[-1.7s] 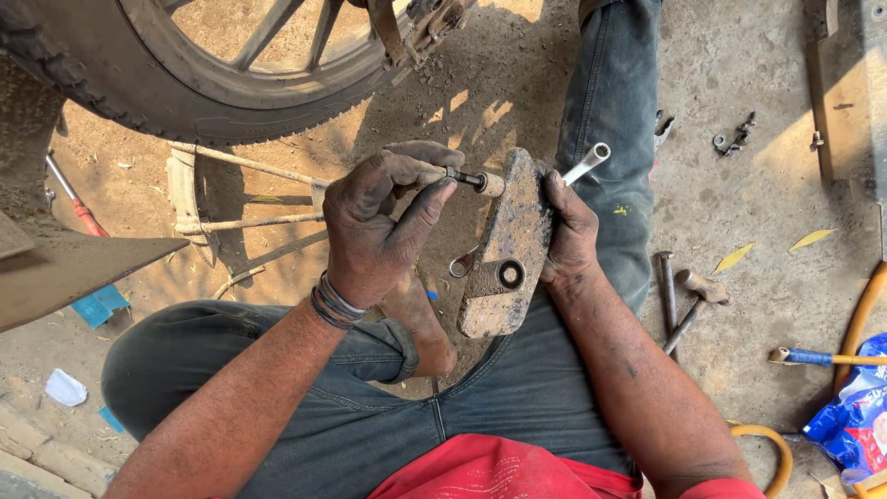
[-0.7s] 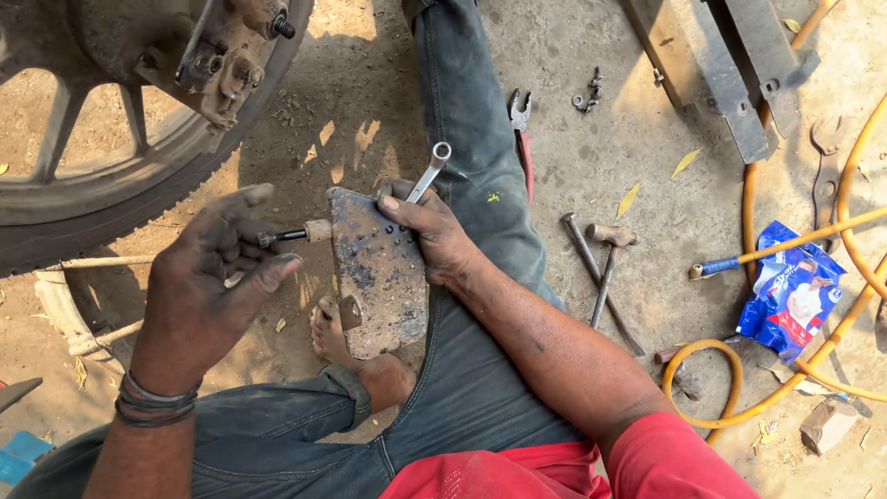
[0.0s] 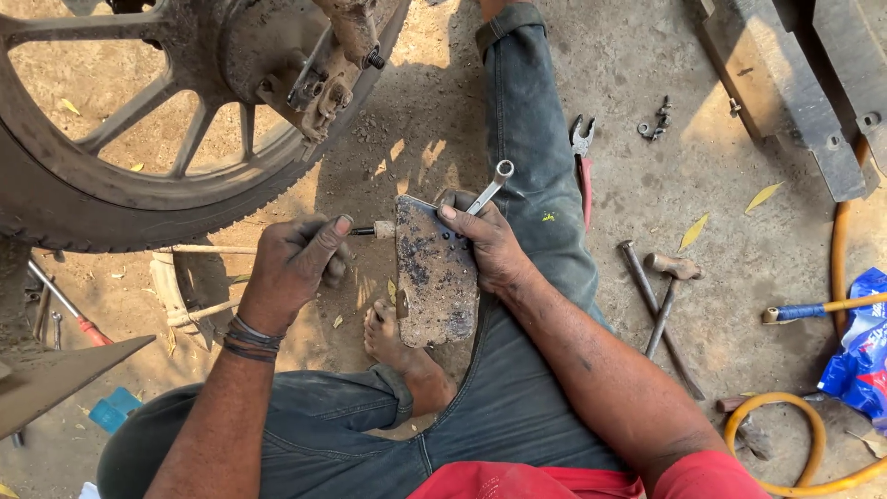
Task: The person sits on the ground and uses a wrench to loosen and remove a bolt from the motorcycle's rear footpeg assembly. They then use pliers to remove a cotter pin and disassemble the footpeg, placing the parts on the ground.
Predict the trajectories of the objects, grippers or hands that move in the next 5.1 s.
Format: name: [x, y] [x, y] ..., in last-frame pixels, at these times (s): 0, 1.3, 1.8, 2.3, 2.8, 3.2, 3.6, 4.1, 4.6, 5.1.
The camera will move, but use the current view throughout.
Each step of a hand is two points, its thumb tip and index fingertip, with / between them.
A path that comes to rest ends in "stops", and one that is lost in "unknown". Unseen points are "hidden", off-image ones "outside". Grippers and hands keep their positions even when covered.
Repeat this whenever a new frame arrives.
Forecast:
metal footrest plate: [437, 272] [435, 267] [436, 267] [432, 252] [689, 142] hidden hidden hidden hidden hidden
silver ring spanner: [481, 201] [480, 202] [479, 202] [481, 198] [702, 203] [619, 156] [420, 169] [401, 184] [411, 175] [407, 177]
black bolt: [358, 231] [359, 229] [362, 230] [359, 208] hidden hidden hidden hidden hidden hidden
left hand: [350, 229]/[348, 243] [347, 231]/[346, 234] [347, 226]/[347, 246] [314, 198]/[324, 206] [278, 157]/[287, 151] [274, 137]/[287, 133] [273, 136]/[297, 139] [256, 135]/[286, 155] [254, 138]/[237, 131] [255, 146]/[268, 141]
right hand: [443, 206]/[441, 217] [440, 209]/[443, 219] [440, 211]/[443, 219] [440, 197]/[442, 208] [714, 155]/[681, 131] [594, 127]/[562, 123] [439, 136]/[419, 159] [421, 141]/[404, 165] [412, 141]/[399, 167] [413, 142]/[401, 166]

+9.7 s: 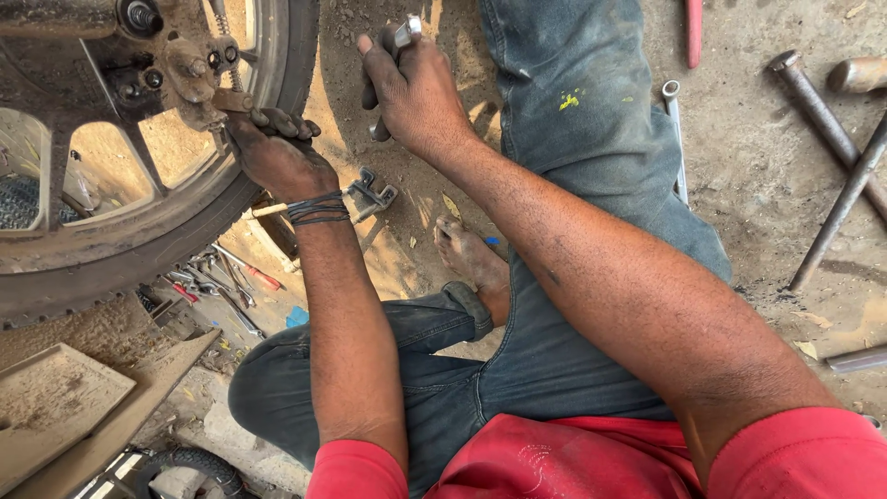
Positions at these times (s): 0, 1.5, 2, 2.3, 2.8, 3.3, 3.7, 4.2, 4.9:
silver ring spanner: [395, 78] [389, 61] [394, 71] [395, 77] [403, 78] [403, 81] [404, 82] [407, 84] [419, 87]
left hand: [222, 109]/[254, 114] [228, 117]/[250, 106] [220, 110]/[240, 98] [223, 112]/[256, 108] [247, 106]/[268, 115] [244, 104]/[271, 107] [240, 102]/[270, 109] [256, 102]/[278, 108] [244, 97]/[264, 83]
right hand: [363, 41]/[374, 81] [355, 43]/[365, 84] [364, 44]/[373, 83] [366, 47]/[377, 86] [374, 45]/[384, 81] [375, 52]/[385, 86] [377, 47]/[387, 82] [382, 46]/[389, 84] [390, 46]/[402, 80]

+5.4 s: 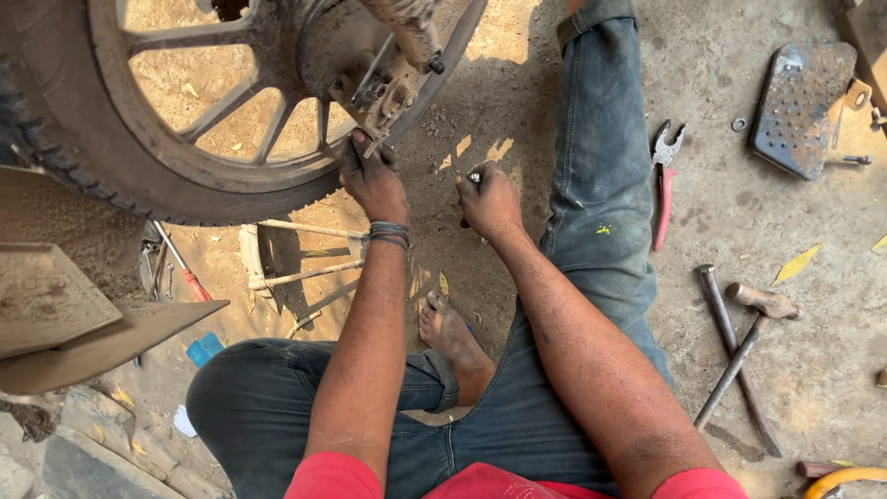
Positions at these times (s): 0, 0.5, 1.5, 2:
left hand: [353, 119]/[370, 122] [348, 117]/[378, 133] [364, 142]/[357, 127] [361, 135]/[362, 119]
right hand: [459, 179]/[471, 183] [458, 184]/[482, 175] [366, 135]/[426, 83] [371, 134]/[422, 78]

